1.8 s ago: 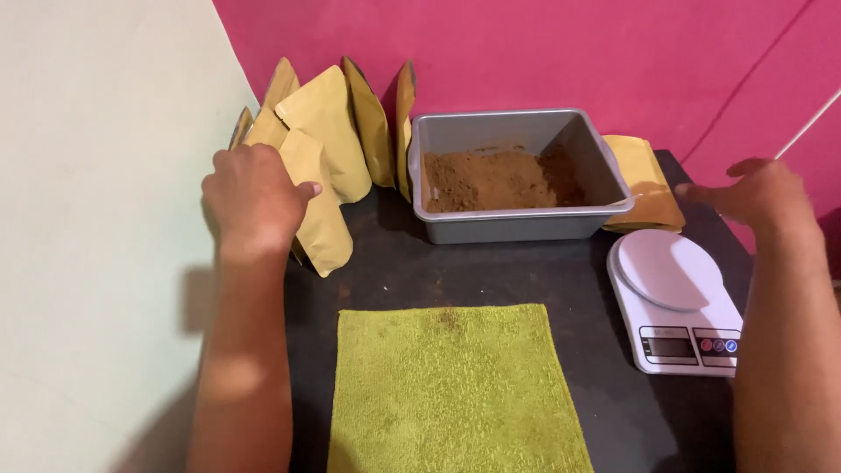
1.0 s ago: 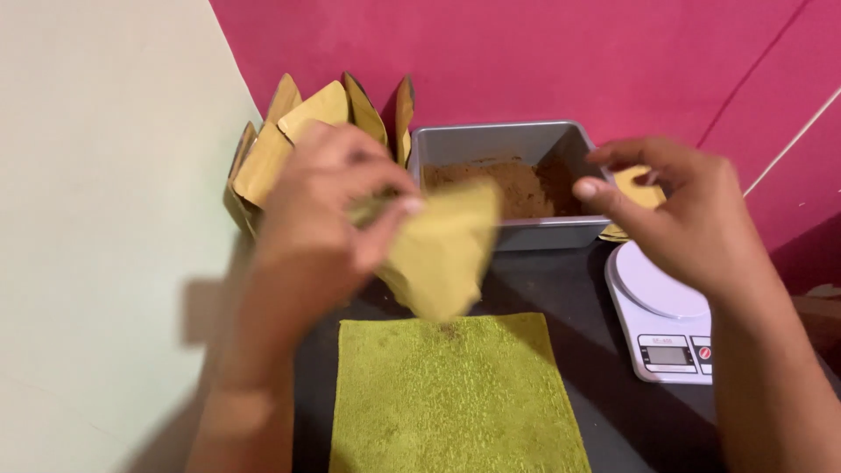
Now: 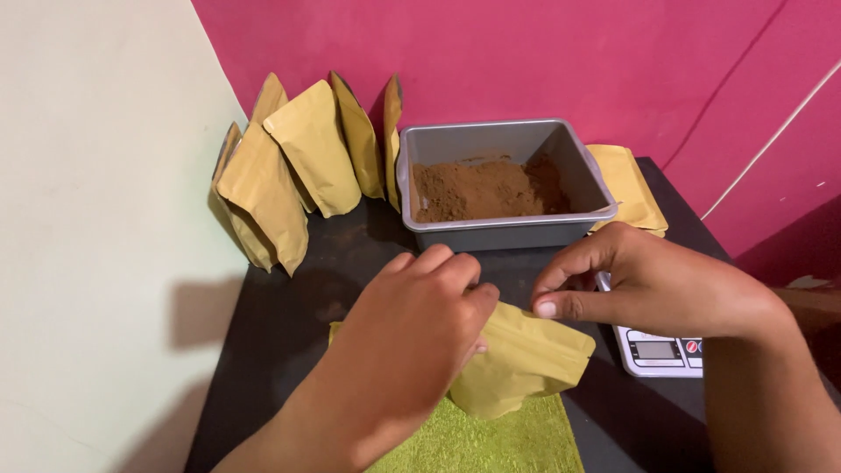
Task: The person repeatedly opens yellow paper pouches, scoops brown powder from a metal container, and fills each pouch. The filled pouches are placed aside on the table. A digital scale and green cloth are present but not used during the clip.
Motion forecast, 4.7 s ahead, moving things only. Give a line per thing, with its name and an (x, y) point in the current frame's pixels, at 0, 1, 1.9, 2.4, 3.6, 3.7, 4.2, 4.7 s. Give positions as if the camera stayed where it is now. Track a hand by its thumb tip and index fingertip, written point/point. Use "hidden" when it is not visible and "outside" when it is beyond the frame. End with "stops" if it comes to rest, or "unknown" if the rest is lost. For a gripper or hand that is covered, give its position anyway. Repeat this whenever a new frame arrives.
yellow paper pouch: (515, 357) (516, 358) (526, 360) (525, 364) (499, 351) (490, 340) (449, 324) (408, 175)
left hand: (478, 349)/(466, 327) (438, 325)/(459, 337) (461, 311)/(482, 320) (517, 297)/(498, 318) (503, 308)/(485, 314) (481, 298)/(468, 306) (439, 230)/(432, 243) (308, 129)/(312, 142)
right hand: (539, 315)/(527, 319) (538, 315)/(526, 311) (533, 300)/(528, 309) (529, 305)/(535, 323) (514, 237)/(511, 251) (521, 230)/(496, 235) (483, 334)/(396, 300) (511, 219)/(442, 212)

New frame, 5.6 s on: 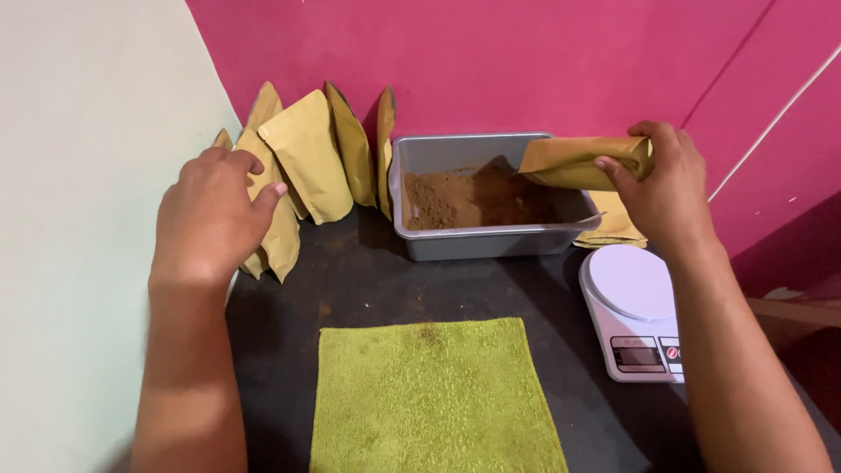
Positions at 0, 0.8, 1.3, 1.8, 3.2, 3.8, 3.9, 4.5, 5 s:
yellow paper pouch: (585, 162) (574, 169) (570, 174) (577, 165) (554, 190) (593, 157) (596, 168) (596, 162) (658, 149)
left hand: (277, 185)/(256, 174) (267, 191)/(238, 182) (284, 198)/(245, 205) (291, 201)/(249, 204) (292, 197)/(242, 163) (296, 206)/(253, 192) (297, 207)/(255, 194) (289, 202)/(256, 196) (287, 201)/(263, 200)
right hand: (600, 160)/(633, 132) (598, 160)/(621, 134) (600, 156)/(623, 136) (605, 150)/(635, 132) (566, 196)/(603, 167) (637, 147)/(673, 143) (629, 155)/(661, 148) (665, 122)/(688, 136) (683, 148)/(726, 148)

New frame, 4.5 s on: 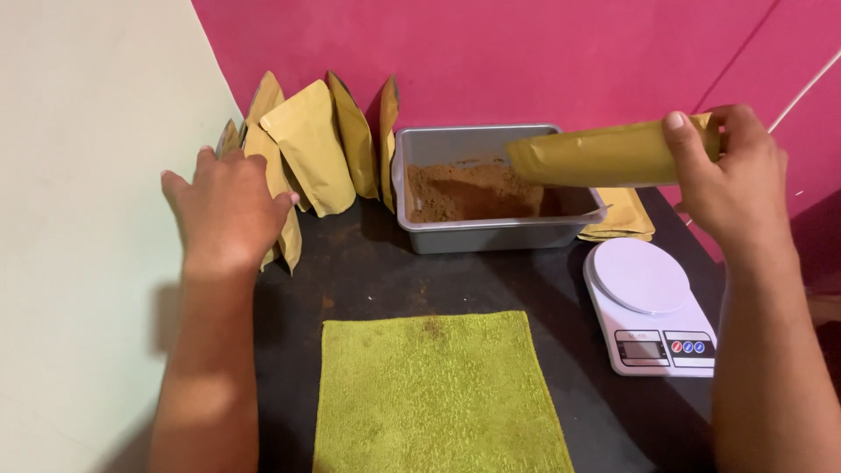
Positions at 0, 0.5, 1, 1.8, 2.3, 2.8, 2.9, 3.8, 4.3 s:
yellow paper pouch: (611, 155) (670, 141) (602, 177) (615, 192) stops
yellow paper pouch: (279, 197) (279, 197) (282, 196) (279, 196) (334, 210) (476, 370) (487, 373) (458, 374) (487, 280)
left hand: (292, 195)/(259, 188) (290, 193)/(266, 193) (282, 192)/(266, 191) (266, 176)/(272, 158) (275, 157)/(299, 160) (454, 306)/(463, 314) (463, 314)/(467, 324) (452, 317)/(422, 330) (439, 263)/(418, 276)
right hand: (677, 113)/(700, 128) (694, 140)/(738, 141) (579, 239)/(598, 182) (621, 219)/(641, 152) (617, 235)/(616, 141) (485, 315)/(485, 288) (494, 313)/(495, 298) (495, 339)/(500, 363) (480, 322)/(503, 317)

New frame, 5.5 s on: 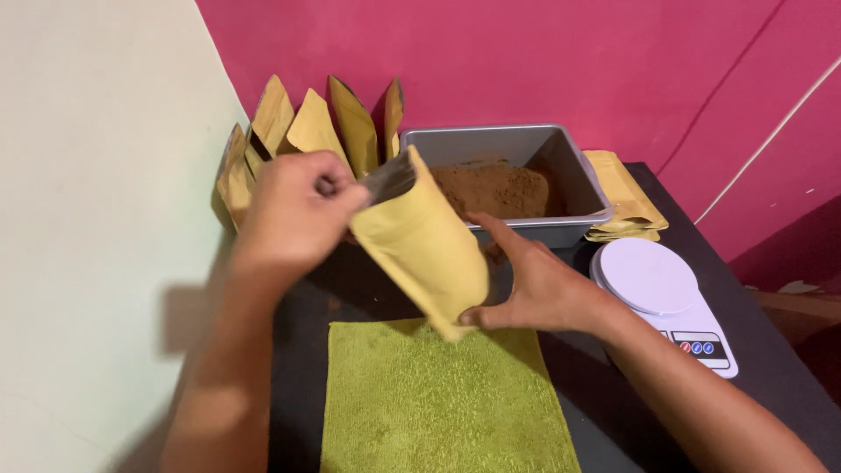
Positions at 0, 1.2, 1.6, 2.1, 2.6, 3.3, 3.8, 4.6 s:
yellow paper pouch: (420, 246) (445, 217) (436, 213) (410, 192) (401, 168) (459, 137) (531, 178) (533, 182)
left hand: (359, 193)/(346, 203) (394, 157)/(406, 145) (443, 190)/(396, 108) (395, 146)/(364, 107) (355, 125)/(326, 93) (345, 131)/(339, 131) (420, 235)/(410, 209) (420, 224)/(399, 224)
right hand: (470, 325)/(470, 212) (433, 334)/(434, 255) (437, 329)/(442, 291) (462, 271)/(449, 241) (486, 255)/(478, 216) (558, 175)/(529, 162) (567, 189)/(593, 154) (570, 183)/(588, 150)

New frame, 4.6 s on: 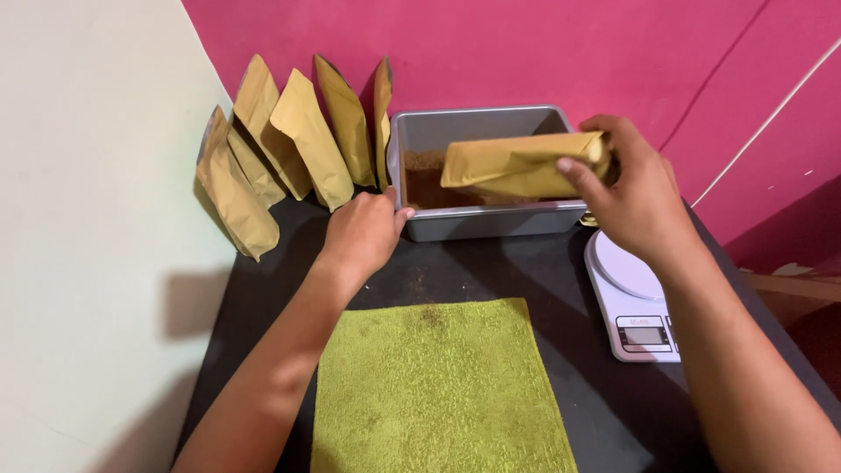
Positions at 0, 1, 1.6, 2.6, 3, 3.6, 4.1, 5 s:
yellow paper pouch: (526, 166) (569, 159) (576, 163) (586, 163) (650, 100) (603, 158) (602, 156) (614, 170)
left hand: (410, 210)/(389, 211) (411, 210)/(390, 215) (411, 210)/(389, 214) (409, 211)/(388, 214) (410, 211)/(389, 213) (410, 211)/(388, 214) (398, 221)/(383, 200) (210, 163)/(193, 158)
right hand: (563, 166)/(582, 131) (609, 142)/(633, 106) (607, 153)/(637, 107) (617, 149)/(646, 110) (703, 103)/(752, 65) (612, 195)/(621, 165) (574, 220)/(601, 174) (636, 186)/(679, 90)

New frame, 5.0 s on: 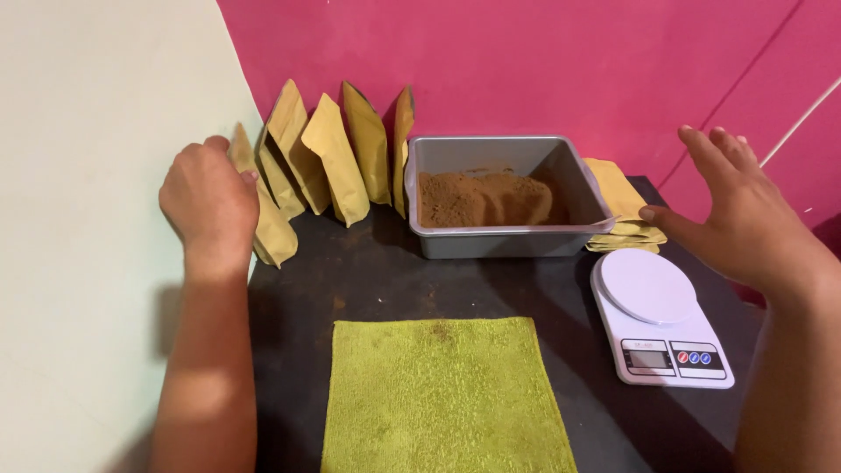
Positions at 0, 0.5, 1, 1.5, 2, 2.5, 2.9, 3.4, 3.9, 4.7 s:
yellow paper pouch: (265, 210) (271, 213) (275, 215) (277, 218) (279, 220) (264, 214) (281, 229) (439, 298) (500, 354) (511, 369)
left hand: (242, 177)/(227, 171) (262, 177)/(243, 162) (282, 184)/(251, 130) (286, 191)/(245, 139) (285, 198)/(245, 142) (214, 183)/(222, 187) (235, 178)/(247, 187) (448, 256)/(453, 263) (503, 294)/(495, 296) (514, 342)/(505, 352)
right hand: (643, 214)/(683, 128) (641, 218)/(671, 138) (636, 226)/(657, 150) (634, 226)/(659, 153) (633, 229)/(653, 160) (637, 229)/(653, 163) (653, 221)/(670, 155) (521, 293)/(513, 231) (508, 323)/(503, 297) (529, 286)/(567, 324)

